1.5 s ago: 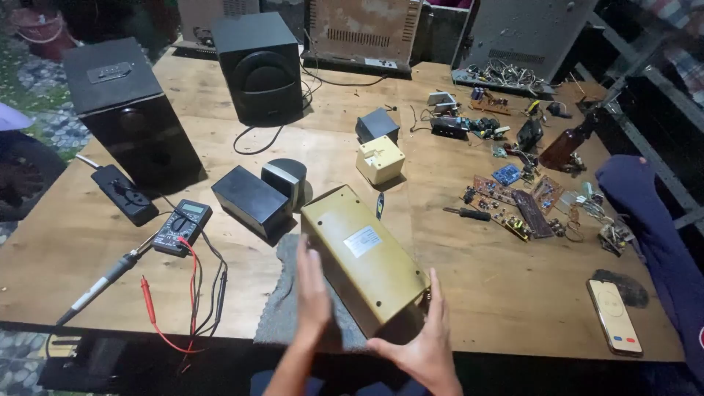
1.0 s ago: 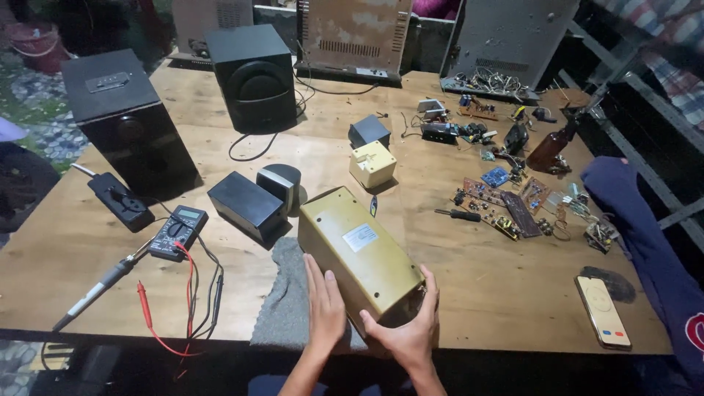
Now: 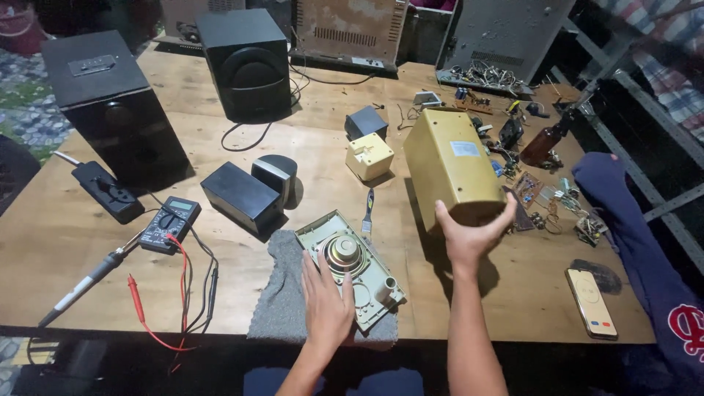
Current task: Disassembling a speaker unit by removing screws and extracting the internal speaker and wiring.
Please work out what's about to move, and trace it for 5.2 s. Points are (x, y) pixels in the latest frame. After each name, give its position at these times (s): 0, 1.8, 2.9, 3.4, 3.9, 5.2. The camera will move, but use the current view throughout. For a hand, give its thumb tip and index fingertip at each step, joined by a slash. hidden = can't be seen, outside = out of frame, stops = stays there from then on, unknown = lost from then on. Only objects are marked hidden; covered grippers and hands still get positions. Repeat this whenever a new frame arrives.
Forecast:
tan speaker cabinet shell: (454, 167) (424, 154) stops
speaker front panel with driver: (352, 268) (348, 265) (422, 258) (421, 260) (414, 265) (362, 284)
gray cloth: (284, 295) (284, 295) (322, 282) (318, 280) (314, 275) (302, 270)
right hand: (441, 203)/(509, 194) (376, 299)/(385, 277) (452, 293)/(462, 282) (452, 293)/(462, 288) (443, 304)/(452, 298) (387, 228)/(391, 223)

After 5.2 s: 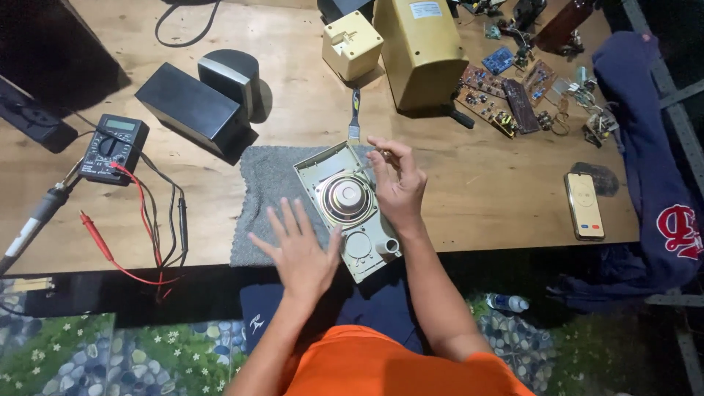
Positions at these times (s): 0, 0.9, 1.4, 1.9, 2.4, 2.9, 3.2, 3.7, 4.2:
small screwdriver: (380, 158) (381, 156) (380, 157) (379, 155) (378, 156) (370, 151) (367, 149) (368, 151) (355, 151)
left hand: (342, 224)/(299, 202) (356, 231)/(311, 201) (358, 231)/(314, 200) (354, 234)/(315, 200) stops
right hand: (373, 150)/(378, 145) (373, 154)/(384, 137) (372, 155)/(382, 137) (369, 154)/(381, 138) (368, 154)/(381, 139) (362, 154)/(368, 136) (358, 153)/(360, 135) (363, 143)/(362, 128) (360, 141)/(346, 143)

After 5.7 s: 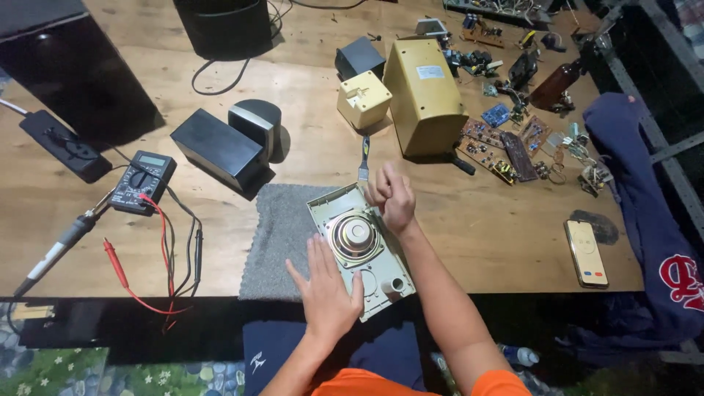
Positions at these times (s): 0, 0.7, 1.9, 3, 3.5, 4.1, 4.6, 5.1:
right hand: (390, 163)/(392, 192) (389, 158)/(389, 189) (370, 189)/(371, 184) (365, 185)/(371, 181) (367, 193)/(369, 181) (366, 184)/(378, 179) (364, 188)/(372, 182) (366, 189)/(373, 183)

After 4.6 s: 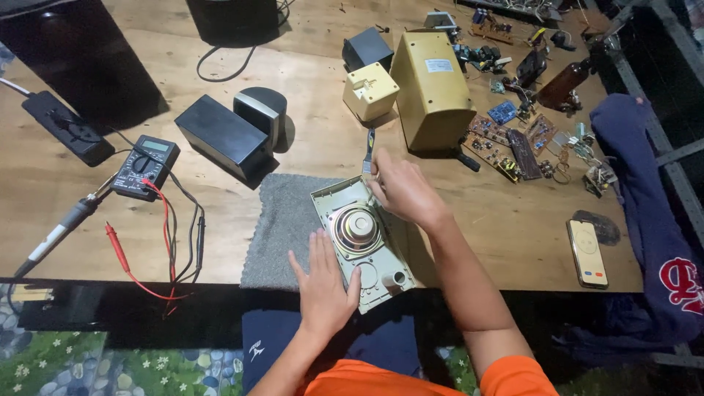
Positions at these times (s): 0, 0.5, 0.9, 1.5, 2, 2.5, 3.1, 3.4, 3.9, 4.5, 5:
right hand: (368, 180)/(377, 175) (370, 181)/(377, 176) (375, 182)/(378, 175) (375, 187)/(380, 178) (373, 182)/(382, 174) (386, 172)/(382, 167) (366, 205)/(369, 204) stops

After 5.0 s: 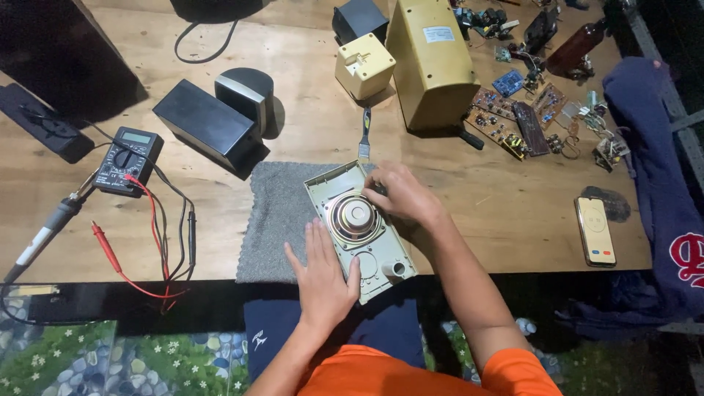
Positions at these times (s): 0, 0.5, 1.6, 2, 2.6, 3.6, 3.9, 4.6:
right hand: (364, 191)/(368, 191) (368, 191)/(367, 193) (371, 193)/(364, 191) (367, 194)/(362, 193) (369, 193)/(364, 191) (402, 155)/(398, 154) (402, 159)/(397, 160) (414, 156)/(406, 148)

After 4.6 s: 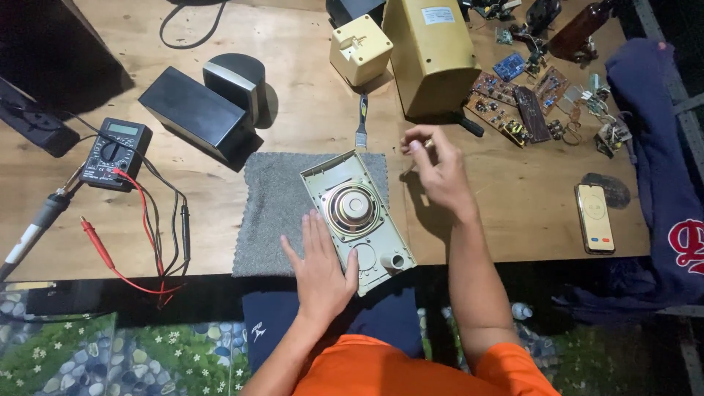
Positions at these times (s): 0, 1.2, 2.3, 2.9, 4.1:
speaker front panel with driver: (356, 220) (358, 220) (355, 226) (357, 235) (354, 236)
small screwdriver: (418, 161) (411, 210) (401, 213) (410, 211) (400, 212)
left hand: (355, 250)/(321, 214) (368, 247)/(345, 205) (366, 250)/(365, 214) (364, 256)/(364, 220) (367, 255)/(365, 220)
right hand: (413, 144)/(405, 135) (401, 206)/(406, 195) (382, 206)/(403, 209) (394, 208)/(415, 207) (391, 216)/(409, 204)

